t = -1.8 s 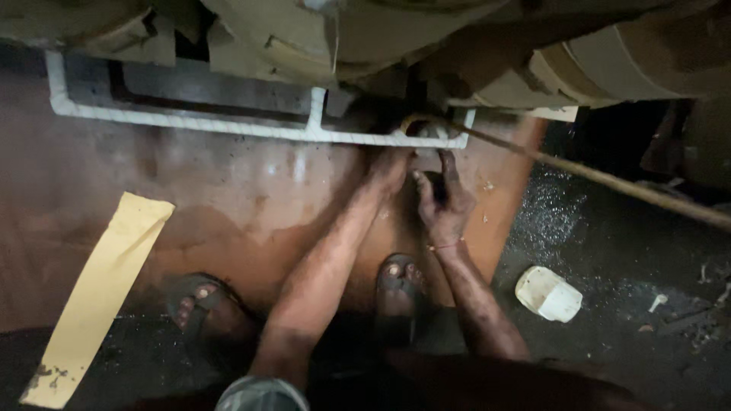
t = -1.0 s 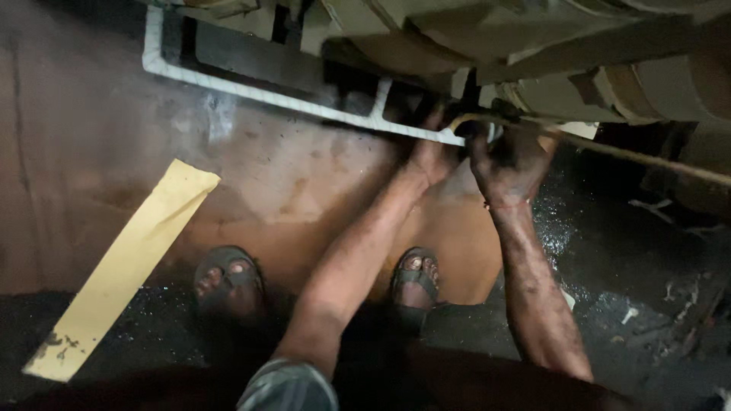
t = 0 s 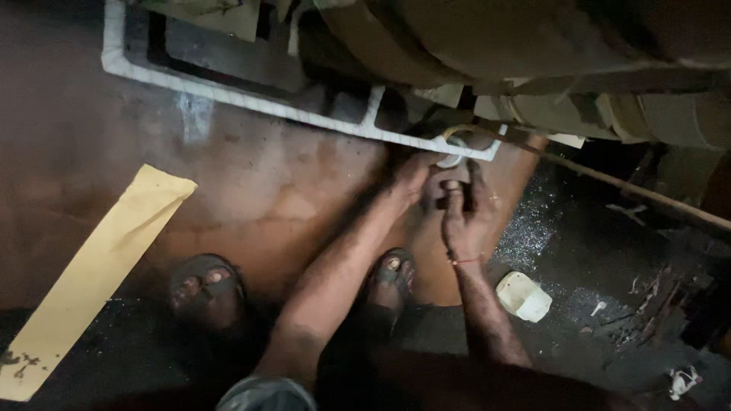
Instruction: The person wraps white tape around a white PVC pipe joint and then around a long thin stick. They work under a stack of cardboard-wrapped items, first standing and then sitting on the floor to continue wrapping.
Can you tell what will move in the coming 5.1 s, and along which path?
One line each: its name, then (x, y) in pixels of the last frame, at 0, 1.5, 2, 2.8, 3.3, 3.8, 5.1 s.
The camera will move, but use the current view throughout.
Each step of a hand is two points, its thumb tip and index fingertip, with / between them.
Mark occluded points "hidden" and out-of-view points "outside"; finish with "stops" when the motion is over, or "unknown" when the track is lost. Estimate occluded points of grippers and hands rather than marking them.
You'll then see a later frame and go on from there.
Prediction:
white tape roll: (448, 153) (463, 140) (477, 137) (447, 168) (474, 133) hidden (474, 138)
left hand: (452, 144)/(461, 144) (461, 140)/(470, 137) (448, 105)/(470, 104) (443, 159)/(449, 152) (448, 112)/(461, 109) (457, 102)/(484, 112) (456, 128)/(473, 129)
right hand: (452, 182)/(472, 158) (482, 185)/(487, 151) (457, 136)/(475, 115) (448, 197)/(462, 158) (481, 141)/(488, 129) (494, 141)/(498, 121) (509, 161)/(506, 137)

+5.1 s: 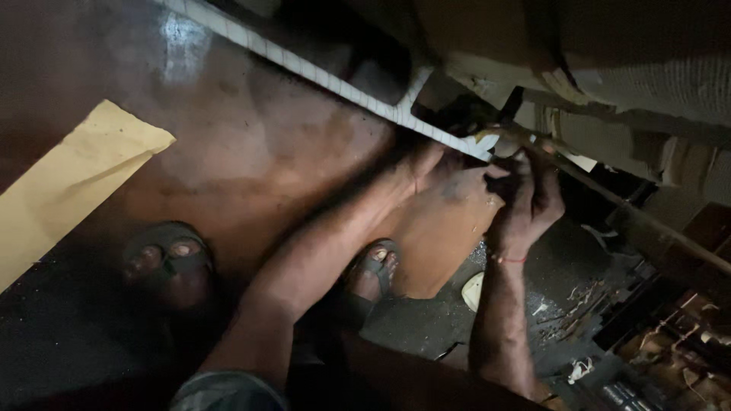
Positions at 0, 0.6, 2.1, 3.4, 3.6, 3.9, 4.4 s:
white tape roll: (484, 137) (510, 138) (546, 142) (433, 144) (446, 110) (463, 114) (459, 131)
left hand: (469, 123)/(485, 127) (470, 90)/(506, 107) (487, 108)/(509, 120) (441, 135)/(449, 130) (438, 104)/(447, 91) (425, 86)/(449, 78) (405, 83)/(445, 86)
right hand: (523, 172)/(524, 146) (502, 131)/(510, 118) (550, 149)/(558, 120) (409, 190)/(453, 156) (454, 176)/(470, 154) (466, 149)/(498, 119) (450, 151)/(472, 118)

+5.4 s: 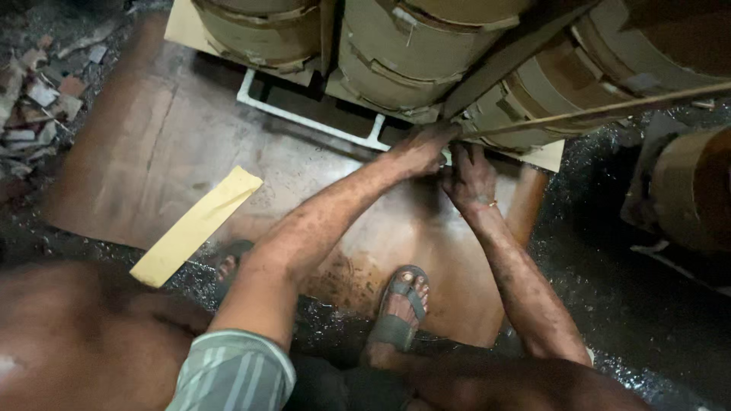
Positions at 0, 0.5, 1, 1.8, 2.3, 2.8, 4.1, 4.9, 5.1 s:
white tape roll: (447, 156) (456, 158) (465, 169) (456, 160) (430, 143) (438, 146) (426, 190) (459, 155) (446, 155)
long thin tan stick: (594, 112) (595, 163) (500, 266) (481, 234) stops
left hand: (441, 153)/(462, 125) (452, 163)/(455, 139) (460, 182)/(460, 161) (460, 159)/(463, 151) (426, 152)/(420, 128) (438, 154)/(435, 129) (430, 196)/(437, 190) (453, 149)/(456, 142) (454, 152)/(457, 143)
right hand: (448, 167)/(451, 146) (457, 162)/(464, 149) (470, 176)/(478, 166) (466, 160)/(475, 142) (453, 173)/(452, 168) (442, 181)/(445, 165) (440, 190)/(432, 190) (468, 156)/(481, 149) (471, 155)/(473, 153)

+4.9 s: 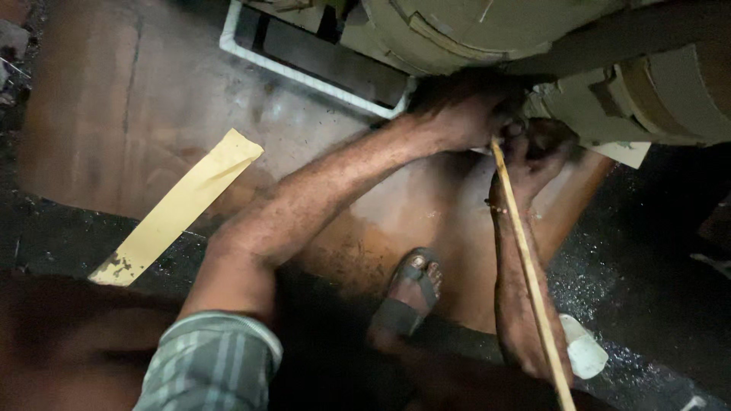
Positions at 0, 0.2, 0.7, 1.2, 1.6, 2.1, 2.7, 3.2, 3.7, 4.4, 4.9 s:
white tape roll: (511, 123) (494, 121) (454, 116) (489, 181) (517, 110) (464, 131) (493, 184) (507, 115) (448, 188) (439, 185) (433, 182)
left hand: (506, 116)/(511, 105) (506, 119)/(512, 106) (464, 125)/(468, 100) (464, 177)/(468, 173) (512, 117)/(528, 91) (470, 145)/(461, 124) (462, 216)/(466, 200) (504, 140)/(516, 85) (457, 201)/(458, 184) (500, 138)/(516, 59) (438, 198)/(440, 166)
right hand: (522, 126)/(542, 116) (527, 124)/(529, 121) (509, 146)/(515, 127) (503, 176)/(502, 168) (533, 116)/(557, 111) (498, 161)/(508, 144) (489, 180)/(498, 162) (512, 117)/(540, 102) (464, 179)/(480, 145) (502, 114)/(491, 96) (442, 191)/(453, 160)

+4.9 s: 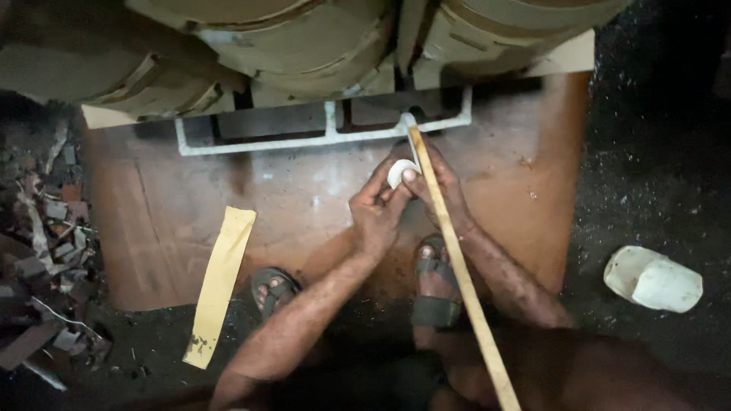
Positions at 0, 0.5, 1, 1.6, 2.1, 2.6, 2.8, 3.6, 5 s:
white tape roll: (402, 175) (418, 103) (376, 151) (439, 126) (369, 160) (455, 146) (452, 157) (441, 194) (462, 156)
long thin tan stick: (459, 268) (459, 268) (459, 268) (459, 268) (459, 268) (459, 268) (461, 273) (439, 262) (439, 262)
left hand: (411, 187)/(401, 158) (413, 129)/(398, 86) (386, 160)/(382, 145) (402, 138)/(394, 91) (379, 174)/(379, 168) (378, 136)/(368, 122) (414, 142)/(413, 81) (416, 206)/(421, 190) (388, 145)/(377, 119)
right hand: (412, 179)/(415, 146) (436, 104)/(431, 103) (439, 134)/(447, 108) (451, 117)/(445, 108) (424, 155)/(438, 119) (446, 136)/(444, 124) (401, 117)/(405, 110) (448, 178)/(448, 164) (459, 156)/(455, 138)

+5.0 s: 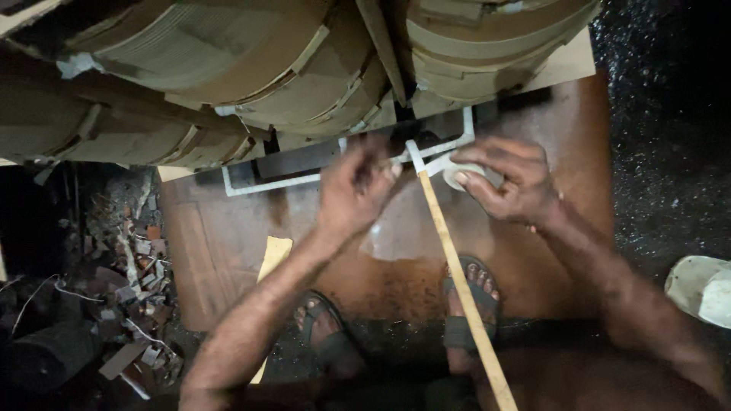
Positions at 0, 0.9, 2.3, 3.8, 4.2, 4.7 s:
white tape roll: (471, 175) (412, 225) (473, 223) (430, 175) (394, 243) (503, 209)
long thin tan stick: (459, 280) (459, 280) (459, 280) (467, 309) (459, 295) (462, 297)
left hand: (398, 171)/(386, 149) (416, 243)/(417, 225) (444, 266)/(447, 245) (437, 206)/(441, 138) (402, 261)/(397, 235) (429, 214)/(421, 179)
right hand: (467, 175)/(461, 159) (429, 241)/(436, 189) (479, 220)/(471, 199) (422, 181)/(439, 168) (435, 245)/(451, 186) (497, 199)/(489, 184)

